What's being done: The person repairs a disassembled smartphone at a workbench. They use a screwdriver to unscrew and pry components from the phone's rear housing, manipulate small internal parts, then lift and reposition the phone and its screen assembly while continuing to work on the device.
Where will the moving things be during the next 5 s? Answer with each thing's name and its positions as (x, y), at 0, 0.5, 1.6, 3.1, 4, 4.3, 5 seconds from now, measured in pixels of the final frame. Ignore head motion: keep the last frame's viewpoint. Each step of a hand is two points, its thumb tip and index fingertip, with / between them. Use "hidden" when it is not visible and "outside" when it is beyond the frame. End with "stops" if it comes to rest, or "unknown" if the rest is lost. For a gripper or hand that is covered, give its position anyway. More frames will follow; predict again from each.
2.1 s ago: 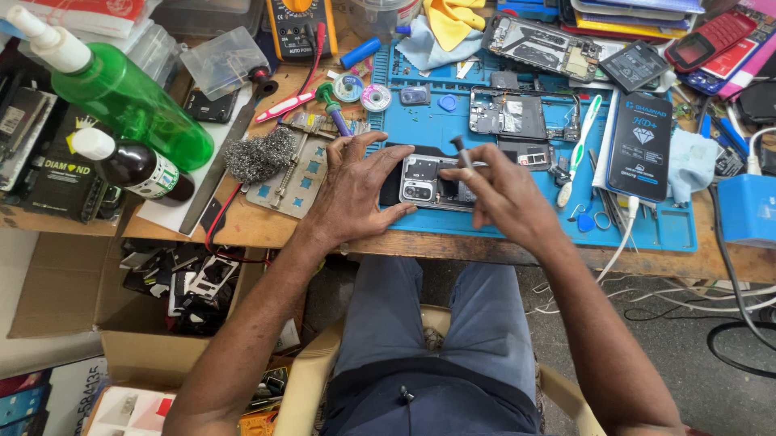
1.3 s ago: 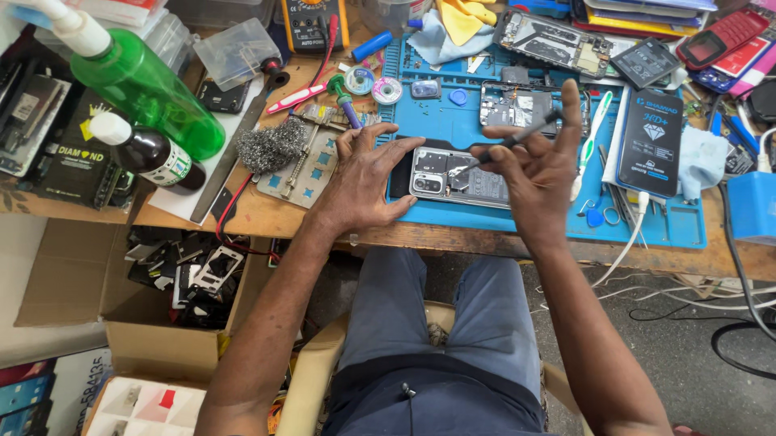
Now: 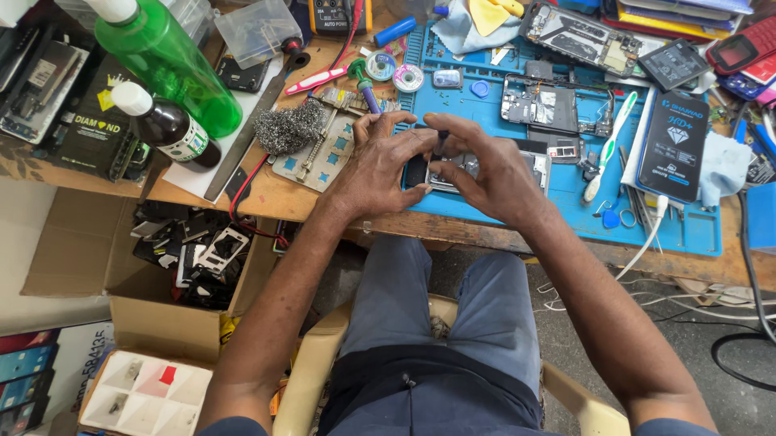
black precision screwdriver: (438, 144) (446, 135) (444, 133) (477, 137) (489, 147) (489, 148) (478, 154)
left hand: (427, 196)/(434, 142) (448, 174)/(443, 128) (440, 166)/(437, 127) (426, 177)/(419, 172) (439, 192)/(444, 141) (439, 191)/(437, 133) (439, 191)/(436, 131)
right hand: (433, 172)/(432, 117) (441, 151)/(436, 100) (440, 158)/(435, 103) (459, 154)/(515, 88) (471, 164)/(501, 109) (470, 166)/(500, 110) (453, 173)/(478, 121)

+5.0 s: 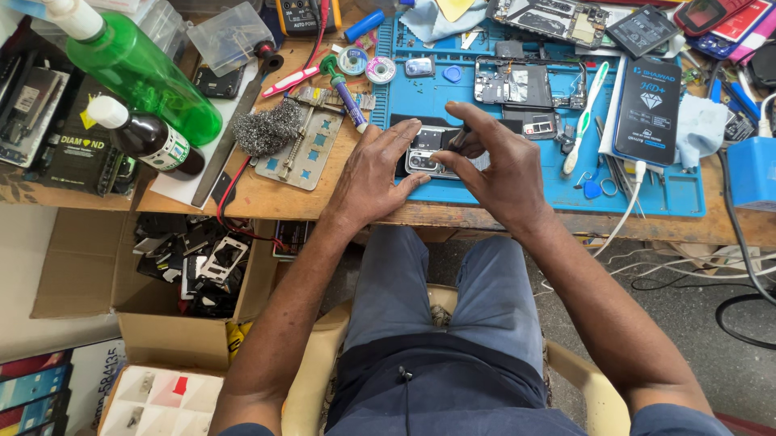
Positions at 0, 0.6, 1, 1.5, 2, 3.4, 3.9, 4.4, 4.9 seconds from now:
black precision screwdriver: (458, 138) (450, 126) (452, 130) (445, 126) (463, 127) (469, 117) (441, 111) (426, 112) (420, 107)
left hand: (427, 180)/(417, 120) (451, 160)/(447, 114) (453, 163)/(459, 112) (444, 157)/(441, 117) (451, 154)/(461, 109) (414, 180)/(408, 111) (422, 180)/(407, 105) (422, 180)/(406, 107) (439, 138)/(428, 84)
right hand: (437, 159)/(455, 105) (451, 142)/(439, 89) (456, 141)/(435, 95) (439, 151)/(439, 99) (445, 145)/(451, 83) (449, 133)/(480, 67) (425, 130)/(435, 66) (413, 133)/(402, 77) (431, 122)/(398, 65)

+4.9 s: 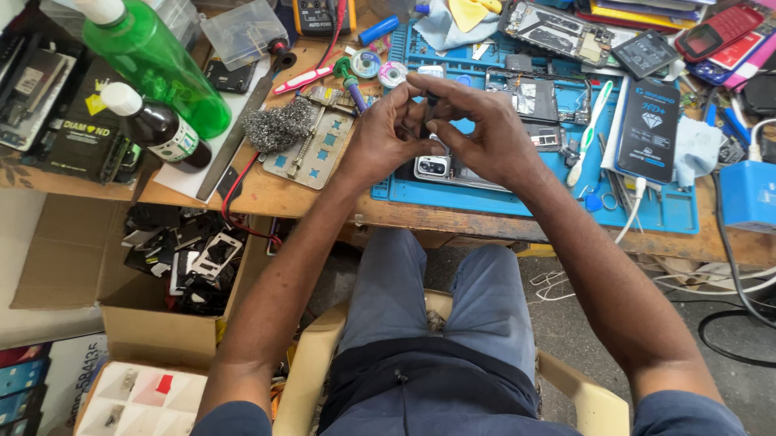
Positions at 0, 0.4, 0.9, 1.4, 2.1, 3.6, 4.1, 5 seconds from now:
black precision screwdriver: (428, 114) (431, 112) (436, 112) (437, 113) (463, 114) (480, 122) (462, 125) (456, 125)
left hand: (444, 146)/(436, 92) (441, 143)/(443, 86) (443, 149)/(434, 98) (436, 146)/(446, 100) (411, 162)/(409, 153) (451, 212)/(455, 172) (444, 144)/(445, 100) (452, 163)/(463, 105)
right hand: (438, 129)/(410, 71) (437, 133)/(414, 74) (425, 136)/(425, 70) (431, 135)/(431, 70) (452, 133)/(501, 61) (465, 139)/(492, 76) (451, 144)/(462, 77) (455, 141)/(446, 85)

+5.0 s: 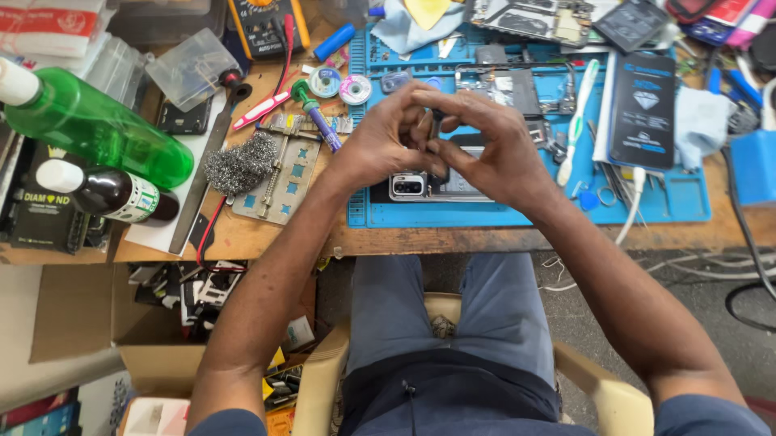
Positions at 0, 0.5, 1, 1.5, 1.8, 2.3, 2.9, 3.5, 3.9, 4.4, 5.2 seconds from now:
black precision screwdriver: (435, 127) (441, 155) (434, 131) (429, 129) (437, 134) (467, 112) (505, 115) (491, 128) stops
left hand: (438, 165)/(441, 101) (431, 168)/(441, 113) (423, 155)/(432, 98) (423, 159)/(424, 102) (411, 132)/(416, 101) (421, 166)/(416, 155) (395, 170)/(397, 156) (387, 166)/(392, 156) (405, 171)/(412, 154) (406, 173)/(412, 153) (409, 139)/(407, 138)
right hand: (435, 146)/(415, 90) (444, 165)/(436, 111) (432, 152)/(417, 86) (421, 164)/(419, 91) (434, 155)/(435, 77) (449, 133)/(510, 57) (480, 130)/(565, 75) (475, 139)/(543, 86) (474, 139)/(531, 85) stops

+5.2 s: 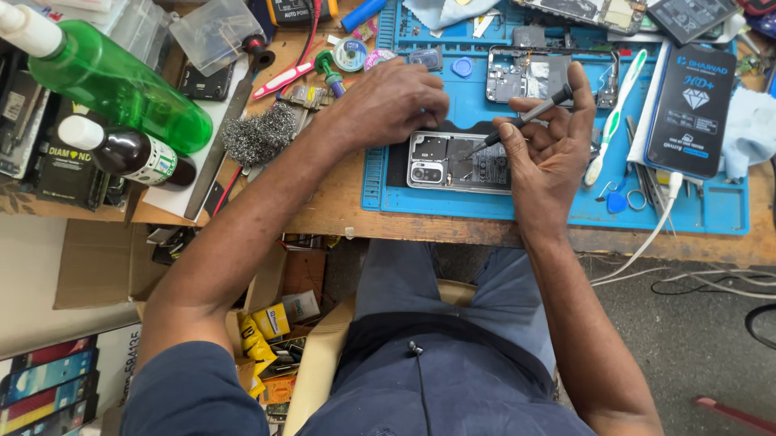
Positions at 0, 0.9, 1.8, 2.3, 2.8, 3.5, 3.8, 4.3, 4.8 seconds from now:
black precision screwdriver: (519, 121) (500, 93) (544, 105) (541, 106) (543, 103) (541, 103) (539, 103) (537, 105) (497, 91)
silver camera lens cover: (427, 173) (427, 173) (427, 173) (427, 172) (399, 119) (385, 141) (373, 176) stops
left hand: (432, 123)/(431, 122) (432, 196)/(438, 115) (404, 193)/(448, 168) (396, 188)/(442, 167) (390, 113)/(395, 92) (385, 128)/(386, 121) (371, 161)/(374, 153) (367, 156)/(361, 156) (433, 191)/(430, 124)
right hand: (500, 126)/(574, 76) (481, 106)/(538, 45) (526, 111)/(619, 68) (525, 113)/(619, 71) (526, 112)/(621, 71) (529, 125)/(613, 75) (529, 125)/(610, 76) (520, 117)/(602, 68) (480, 107)/(522, 46)

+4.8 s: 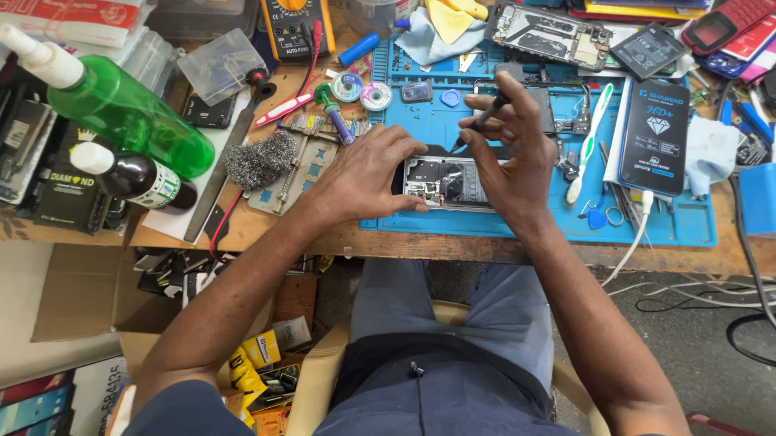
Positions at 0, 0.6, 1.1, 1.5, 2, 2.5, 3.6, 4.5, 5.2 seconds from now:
black precision screwdriver: (481, 119) (467, 128) (461, 129) (461, 125) (460, 128) (463, 125) (474, 120) (459, 130) (466, 128)
left hand: (424, 212)/(420, 149) (438, 151)/(462, 108) (456, 167)/(477, 96) (464, 149)/(484, 95) (449, 163)/(469, 103) (451, 156)/(465, 114) (436, 138)/(440, 128) (395, 178)/(397, 168) (405, 192)/(398, 187)
right hand: (467, 133)/(502, 80) (447, 141)/(476, 93) (451, 136)/(456, 88) (449, 141)/(461, 96) (455, 143)/(461, 92) (451, 143)/(464, 89) (461, 141)/(503, 70) (446, 151)/(485, 77) (449, 149)/(502, 77)

